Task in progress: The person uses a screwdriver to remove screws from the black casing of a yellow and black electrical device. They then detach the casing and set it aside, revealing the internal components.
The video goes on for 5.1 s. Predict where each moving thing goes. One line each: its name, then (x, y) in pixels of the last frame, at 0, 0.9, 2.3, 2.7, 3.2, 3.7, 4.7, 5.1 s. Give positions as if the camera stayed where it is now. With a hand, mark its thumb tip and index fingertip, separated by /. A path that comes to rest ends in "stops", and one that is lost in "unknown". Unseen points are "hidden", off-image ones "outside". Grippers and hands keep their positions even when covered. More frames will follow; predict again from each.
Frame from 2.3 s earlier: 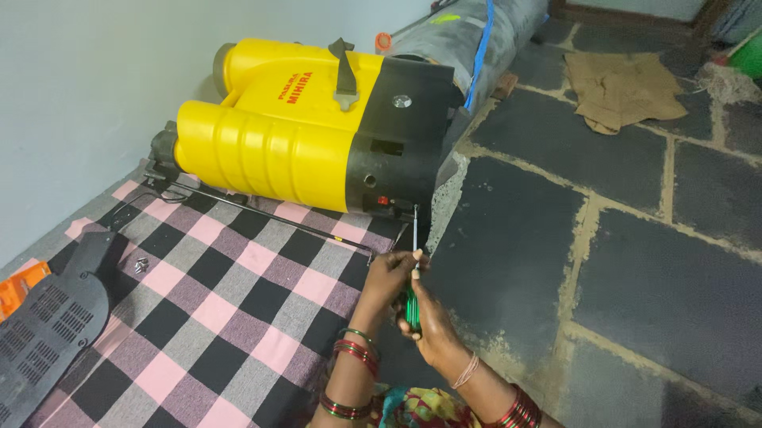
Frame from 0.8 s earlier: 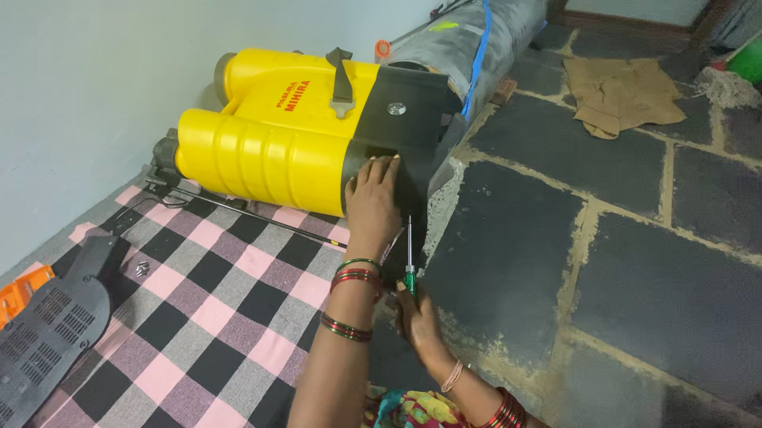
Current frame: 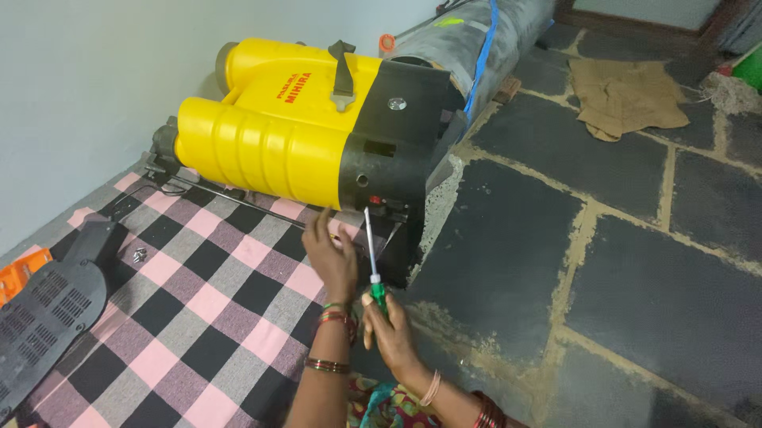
yellow and black backpack sprayer: (321, 125) (321, 125) (350, 138) (351, 138) (356, 134) (341, 124) (320, 117) (322, 118)
green-handled screwdriver: (375, 279) (444, 193) (397, 233) (520, 202) (496, 188) (459, 199) (444, 195) (442, 182)
left hand: (347, 226)/(333, 204) (354, 251)/(316, 225) (341, 255)/(304, 217) (366, 255)/(312, 214) (353, 254)/(311, 213) (282, 225)/(259, 194) (250, 210)/(245, 217) (245, 209)/(244, 224)
right hand: (372, 294)/(368, 302) (427, 200)/(426, 207) (387, 244)/(381, 242) (502, 200)/(498, 200) (481, 185)/(480, 183) (441, 199)/(438, 200) (418, 197)/(428, 196) (416, 186)/(432, 202)

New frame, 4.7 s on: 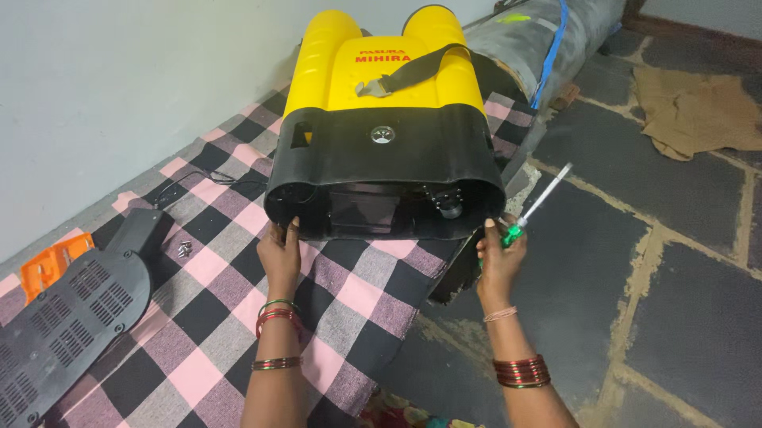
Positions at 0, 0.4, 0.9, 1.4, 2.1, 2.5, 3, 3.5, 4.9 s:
yellow and black backpack sprayer: (383, 121) (389, 123) (369, 136) (393, 129) (389, 125) (386, 111) stops
green-handled screwdriver: (522, 222) (521, 207) (492, 229) (515, 215) (511, 216) (383, 278) (299, 286) stops
black vented cover plate: (57, 329) (57, 329) (57, 329) (57, 329) (57, 329) (57, 329) (57, 329) (57, 329) (24, 349)
left hand: (296, 220)/(289, 227) (291, 219)/(288, 234) (260, 229)/(259, 231) (288, 231)/(283, 233) (293, 232)/(285, 242) (251, 235)/(264, 232) (154, 284)/(168, 269) outside outside
right hand: (488, 222)/(499, 221) (485, 207)/(503, 228) (459, 240)/(479, 238) (483, 222)/(496, 238) (485, 225)/(489, 231) (374, 288)/(378, 273) (293, 296)/(293, 282) (198, 303)/(192, 290) (135, 301)/(141, 265)

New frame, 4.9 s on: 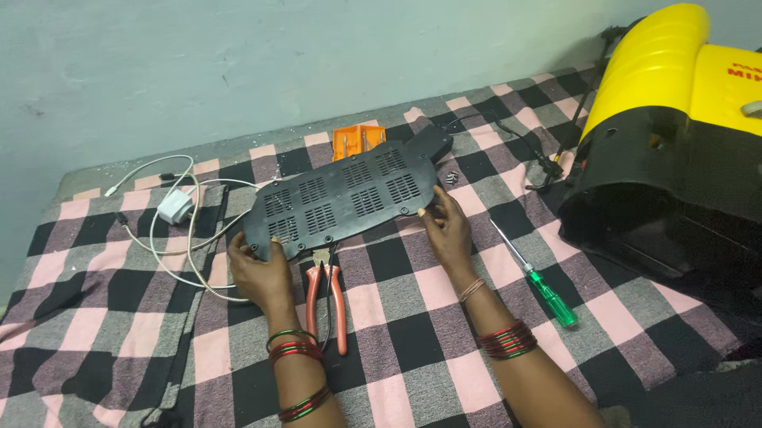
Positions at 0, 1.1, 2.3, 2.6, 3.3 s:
black vented cover plate: (339, 200) (318, 195) (348, 229) (363, 226) (373, 222)
left hand: (277, 243)/(241, 237) (220, 240)/(224, 227) (206, 254)/(236, 214) (241, 227)/(245, 202) (251, 231)/(288, 211)
right hand: (421, 210)/(435, 186) (434, 214)/(438, 184) (473, 191)/(470, 174) (484, 187)/(478, 165) (474, 183)/(501, 159)

